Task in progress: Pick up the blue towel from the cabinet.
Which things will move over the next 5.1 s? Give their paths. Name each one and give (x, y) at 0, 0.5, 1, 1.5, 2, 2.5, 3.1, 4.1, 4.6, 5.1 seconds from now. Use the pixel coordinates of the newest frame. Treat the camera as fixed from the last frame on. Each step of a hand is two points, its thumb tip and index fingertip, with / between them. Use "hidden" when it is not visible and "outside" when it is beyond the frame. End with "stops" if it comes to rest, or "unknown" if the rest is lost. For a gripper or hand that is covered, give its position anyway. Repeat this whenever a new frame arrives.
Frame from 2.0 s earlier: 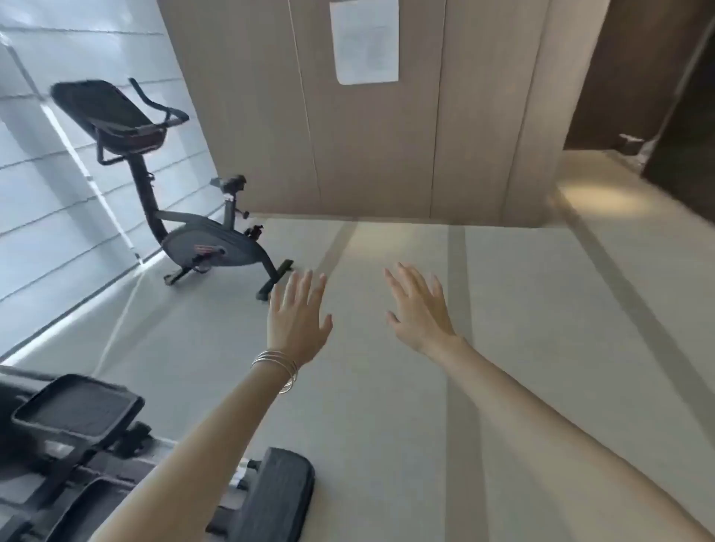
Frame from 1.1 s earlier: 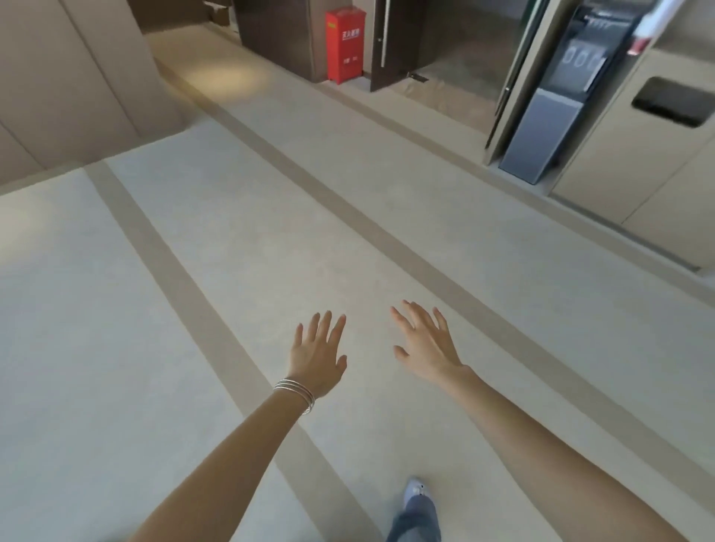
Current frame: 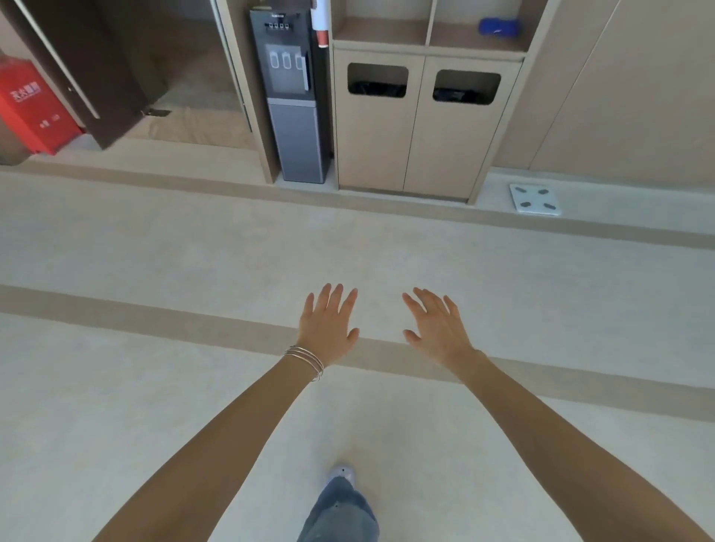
left hand: (357, 324)/(353, 284) (425, 222)/(427, 194) (484, 152)/(483, 128) (472, 102)/(472, 84) (484, 78)/(486, 61) (497, 55)/(498, 40) (494, 43)/(496, 29) (495, 36)/(491, 27) (488, 36)/(485, 26) (484, 46)/(483, 36)
right hand: (405, 324)/(407, 287) (463, 233)/(470, 203) (509, 156)/(512, 132) (494, 109)/(498, 91) (506, 81)/(509, 65) (514, 58)/(515, 44) (508, 46)/(510, 35) (506, 38)/(504, 29) (504, 39)/(499, 33) (505, 48)/(498, 46)

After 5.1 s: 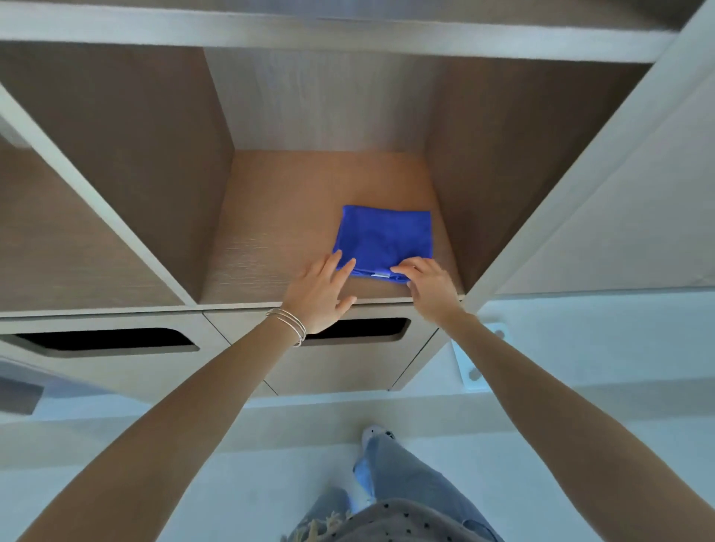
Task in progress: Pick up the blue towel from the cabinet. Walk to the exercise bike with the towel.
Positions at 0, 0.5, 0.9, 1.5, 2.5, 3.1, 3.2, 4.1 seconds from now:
blue towel: (384, 240) (384, 268) (382, 271) (286, 335) hidden hidden hidden hidden
left hand: (354, 293)/(350, 255) (359, 301)/(355, 261) (353, 282)/(343, 244) (243, 388)/(207, 358) unknown
right hand: (413, 280)/(394, 267) (404, 263)/(399, 248) (391, 263)/(392, 243) (300, 326)/(287, 328) unknown

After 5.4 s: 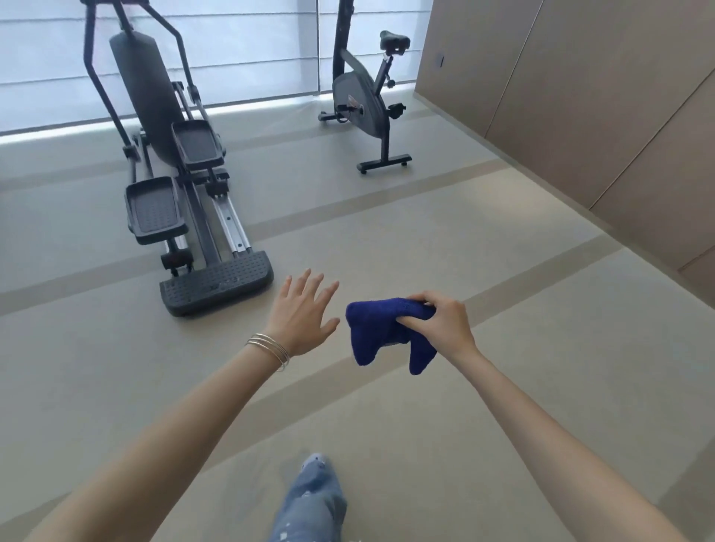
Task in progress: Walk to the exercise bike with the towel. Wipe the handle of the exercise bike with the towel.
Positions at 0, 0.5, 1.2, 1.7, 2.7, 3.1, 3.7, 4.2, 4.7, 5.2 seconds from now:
blue towel: (390, 325) (371, 231) (386, 144) (381, 91) (381, 37) (365, 19) outside outside outside outside
left hand: (339, 315)/(336, 276) (327, 230)/(324, 207) (340, 164)/(335, 147) (346, 113)/(345, 98) (357, 50)/(354, 38) (347, 25)/(345, 13) outside outside outside outside
right hand: (402, 316)/(400, 305) (380, 221)/(380, 215) (392, 139)/(391, 132) (385, 87)/(386, 81) (386, 34)/(385, 29) (369, 14)/(370, 9) outside outside outside outside

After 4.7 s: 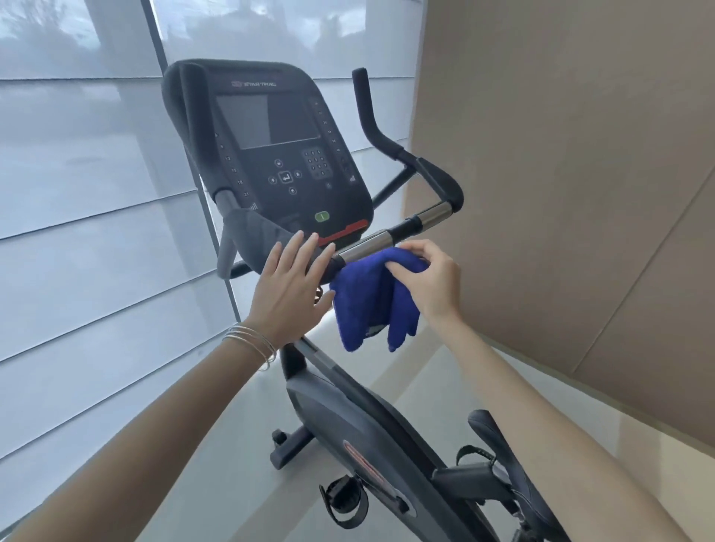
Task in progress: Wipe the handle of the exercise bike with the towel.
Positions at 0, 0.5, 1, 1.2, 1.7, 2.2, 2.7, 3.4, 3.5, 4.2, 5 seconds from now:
blue towel: (374, 294) (351, 281) (365, 287) (387, 295) (375, 268) (368, 267) (376, 265) (373, 256) (381, 245) (360, 250) (392, 250)
left hand: (329, 290)/(326, 247) (308, 282)/(304, 247) (320, 273)/(314, 247) (328, 267)/(318, 248) (326, 268)/(317, 249) (327, 268)/(318, 251) (328, 269)/(319, 251) (304, 246)/(303, 251) stops
right hand: (390, 262)/(397, 251) (354, 246)/(364, 240) (364, 268)/(370, 244) (382, 277)/(384, 255) (373, 250)/(386, 235) (360, 263)/(371, 237) (370, 259)/(369, 231) (367, 245)/(365, 224) (377, 234)/(373, 212) (364, 247)/(341, 227) (402, 244)/(390, 218)

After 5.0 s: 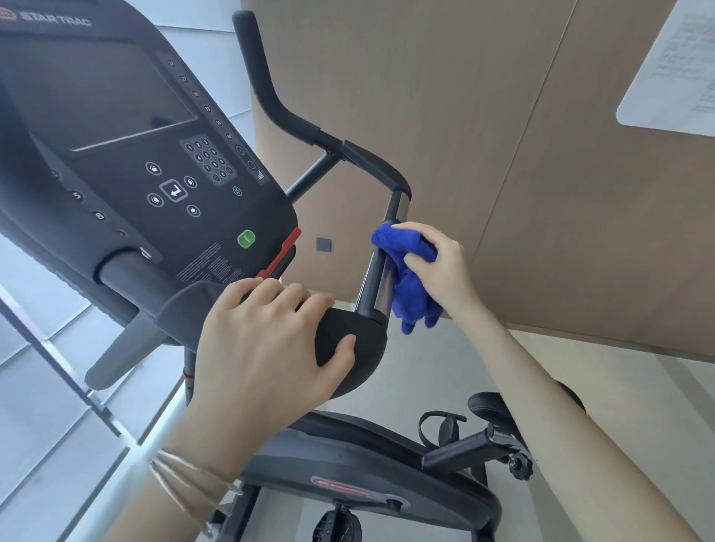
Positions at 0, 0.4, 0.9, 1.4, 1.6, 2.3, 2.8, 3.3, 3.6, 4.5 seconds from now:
blue towel: (408, 274) (416, 357) (391, 375) (390, 374) (390, 335) (403, 319) (409, 310) (446, 310) (408, 278) (407, 270)
left hand: (344, 329)/(319, 326) (357, 326)/(323, 322) (380, 330)/(325, 321) (373, 319)/(324, 320) (373, 320)/(324, 321) (372, 319)/(326, 319) (374, 321)/(326, 320) (375, 320)/(325, 318) (379, 318)/(325, 319) (373, 320)/(327, 320)
right hand: (419, 264)/(394, 232) (418, 355)/(406, 310) (387, 366)/(383, 331) (378, 362)/(376, 328) (381, 321)/(384, 292) (399, 314)/(411, 283) (395, 308)/(410, 280) (441, 303)/(442, 268) (404, 268)/(398, 238) (392, 249)/(386, 233)

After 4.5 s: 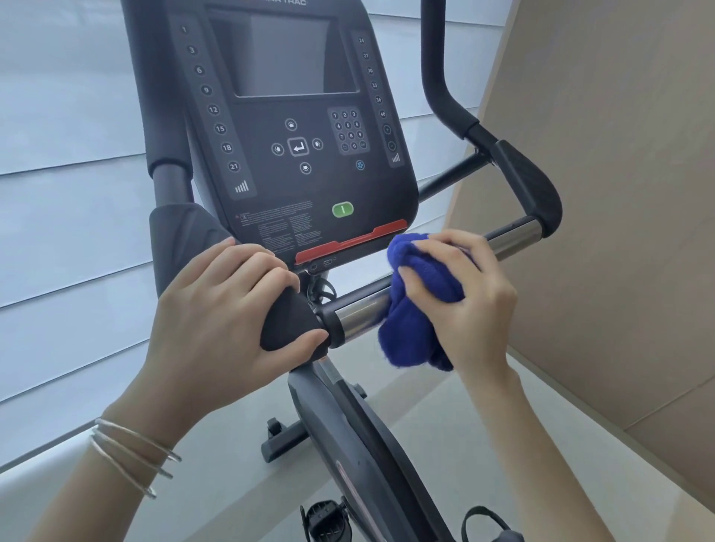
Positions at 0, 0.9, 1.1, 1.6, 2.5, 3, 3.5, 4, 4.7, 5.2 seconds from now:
blue towel: (417, 297) (422, 320) (466, 295) (498, 277) (523, 258) (525, 241) (515, 243) (505, 258) (499, 309) (513, 288)
left hand: (320, 322)/(287, 296) (330, 319)/(301, 286) (368, 320)/(331, 270) (416, 303)/(392, 250) (460, 272)/(450, 253) (453, 277)/(445, 255) (451, 282)/(451, 235) (446, 289)/(442, 239) stops
right hand: (403, 262)/(414, 243) (410, 318)/(413, 288) (461, 286)/(466, 259) (503, 265)/(501, 231) (525, 248)/(526, 223) (528, 223)/(518, 201) (516, 238)/(507, 215) (503, 254)/(498, 231) (492, 305)/(497, 281) (511, 275)/(523, 257)

